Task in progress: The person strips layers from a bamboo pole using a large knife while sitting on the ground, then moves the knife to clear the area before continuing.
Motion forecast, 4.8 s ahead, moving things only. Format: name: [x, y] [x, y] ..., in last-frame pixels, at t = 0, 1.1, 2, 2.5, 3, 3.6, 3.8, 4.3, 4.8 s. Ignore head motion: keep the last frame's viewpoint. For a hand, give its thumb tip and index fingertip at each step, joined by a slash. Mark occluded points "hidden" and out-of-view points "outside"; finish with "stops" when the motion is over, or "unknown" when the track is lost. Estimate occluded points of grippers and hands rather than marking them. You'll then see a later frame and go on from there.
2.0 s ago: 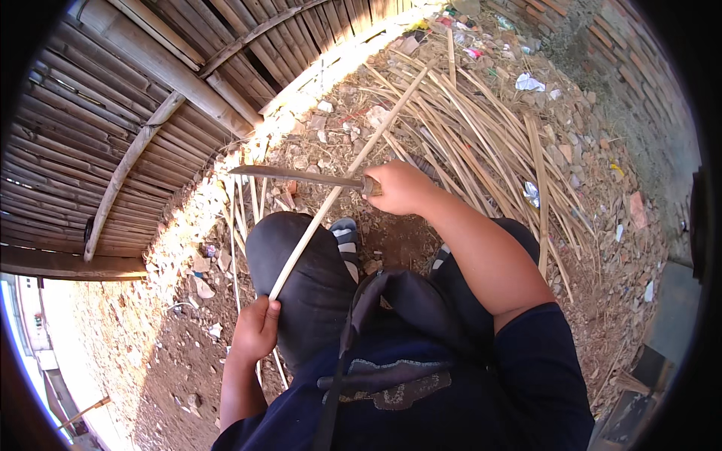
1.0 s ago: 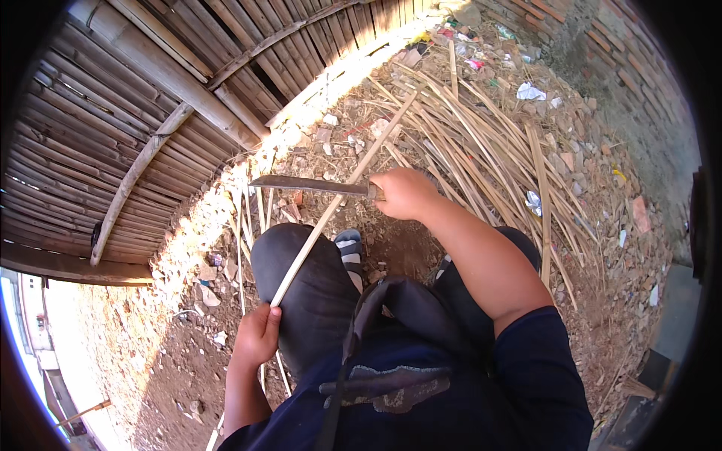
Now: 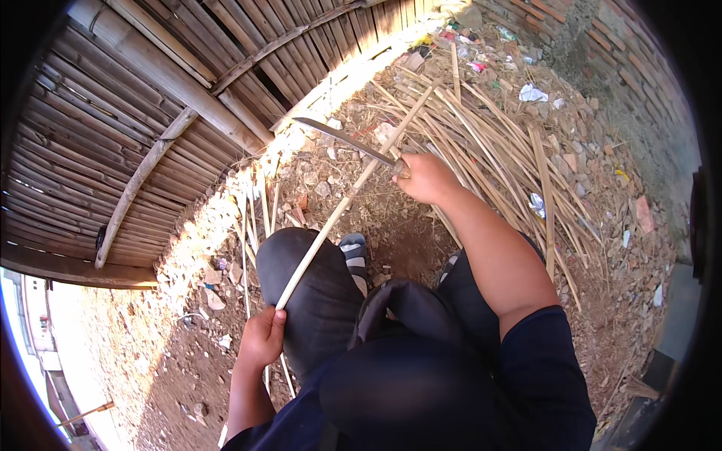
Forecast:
large knife with wooden handle: [357, 144] [351, 143] [311, 215] [325, 175] [311, 199] [325, 186] [308, 204] [334, 184] [326, 182]
long thin bamboo strip: [333, 220] [324, 222] [316, 233] [327, 226] [320, 230] [326, 225] [319, 229] [327, 224] [328, 227]
left hand: [283, 310]/[277, 325] [282, 313]/[274, 327] [273, 321]/[272, 324] [278, 315]/[275, 319] [276, 314]/[273, 321] [276, 309]/[272, 314] [274, 312]/[270, 316] [275, 305]/[270, 312] [275, 315]/[271, 322]
right hand: [394, 180]/[400, 170] [393, 183]/[401, 169] [378, 221]/[375, 208] [377, 203]/[378, 187] [376, 213]/[378, 199] [384, 206]/[377, 190] [381, 214]/[376, 199] [390, 203]/[386, 188] [390, 203]/[388, 192]

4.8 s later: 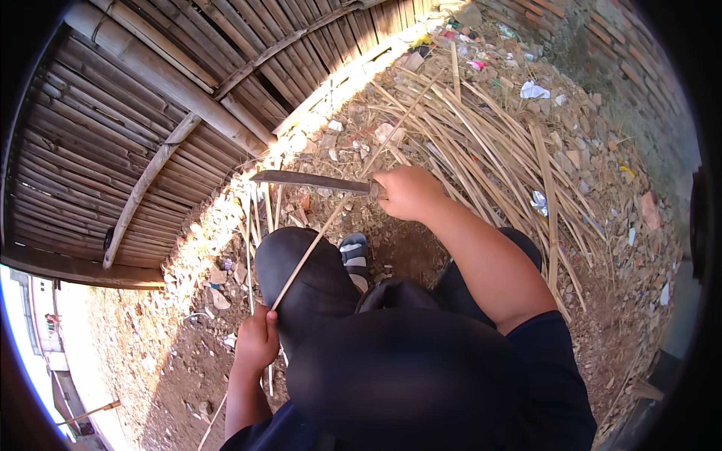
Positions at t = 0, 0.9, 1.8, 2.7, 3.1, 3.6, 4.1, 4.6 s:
large knife with wooden handle: [323, 182] [317, 202] [338, 157] [321, 183] [313, 167] [307, 191] [323, 202] [320, 205]
left hand: [273, 311]/[270, 318] [267, 318]/[266, 328] [260, 326]/[259, 338] [265, 335]/[265, 338] [273, 333]/[262, 331] [276, 320]/[272, 324] stops
right hand: [386, 201]/[384, 191] [387, 205]/[385, 190] [397, 190]/[396, 178] [357, 223]/[356, 205] [354, 217]/[351, 199] [371, 212]/[368, 191] [388, 210]/[391, 194] [381, 211]/[384, 195]

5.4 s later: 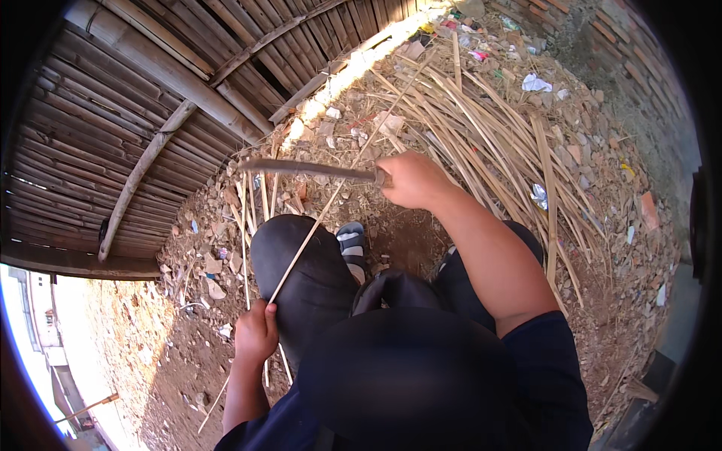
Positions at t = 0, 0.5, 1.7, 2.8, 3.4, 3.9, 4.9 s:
large knife with wooden handle: [320, 169] [358, 127] [329, 189] [339, 158] [317, 185] [315, 203] [313, 207]
left hand: [271, 305]/[266, 317] [270, 303]/[263, 313] [258, 317]/[252, 327] [268, 307]/[260, 322] stops
right hand: [387, 188]/[388, 178] [403, 173]/[406, 164] [400, 191]/[398, 180] [390, 185]/[390, 167] [385, 195]/[385, 181] [381, 202]/[381, 189] [381, 206]/[381, 195]

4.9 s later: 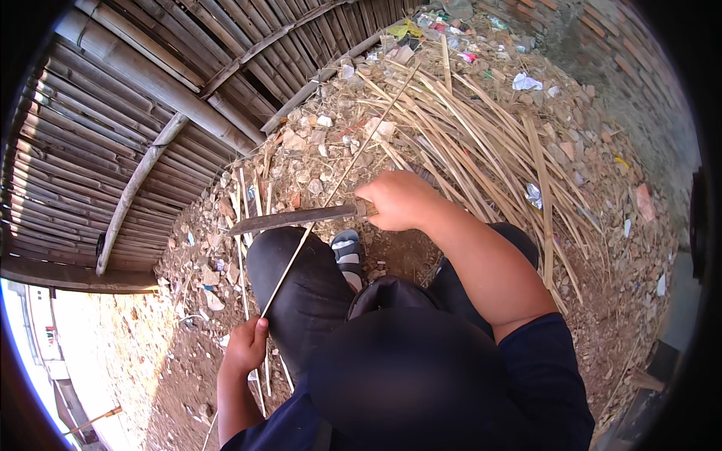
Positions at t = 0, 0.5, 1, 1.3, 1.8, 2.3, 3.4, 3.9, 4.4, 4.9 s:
large knife with wooden handle: [307, 215] [314, 189] [318, 179] [331, 138] [366, 96] [372, 100] [388, 95] stops
long thin bamboo strip: [307, 233] [306, 220] [308, 219] [319, 220] [321, 227] [320, 239] [319, 247] stops
left hand: [263, 317]/[262, 334] [266, 316]/[265, 332] [267, 316]/[262, 330] [274, 318]/[262, 329] [275, 318]/[257, 316] [317, 344]/[304, 319] unknown
right hand: [374, 212]/[374, 200] [381, 198]/[382, 182] [381, 200]/[383, 185] [370, 191]/[379, 183] [372, 167]/[370, 165] [378, 162]/[377, 160] [390, 154]/[388, 151] stops

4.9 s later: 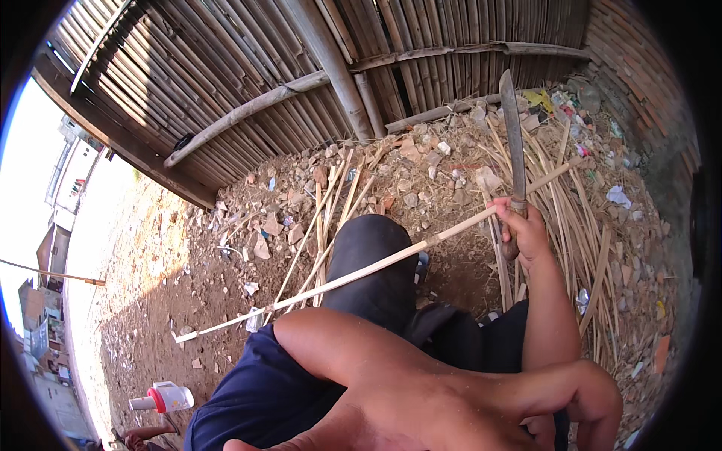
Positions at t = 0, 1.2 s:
large knife with wooden handle: [517, 160] [500, 158]
long thin bamboo strip: [404, 254] [422, 241]

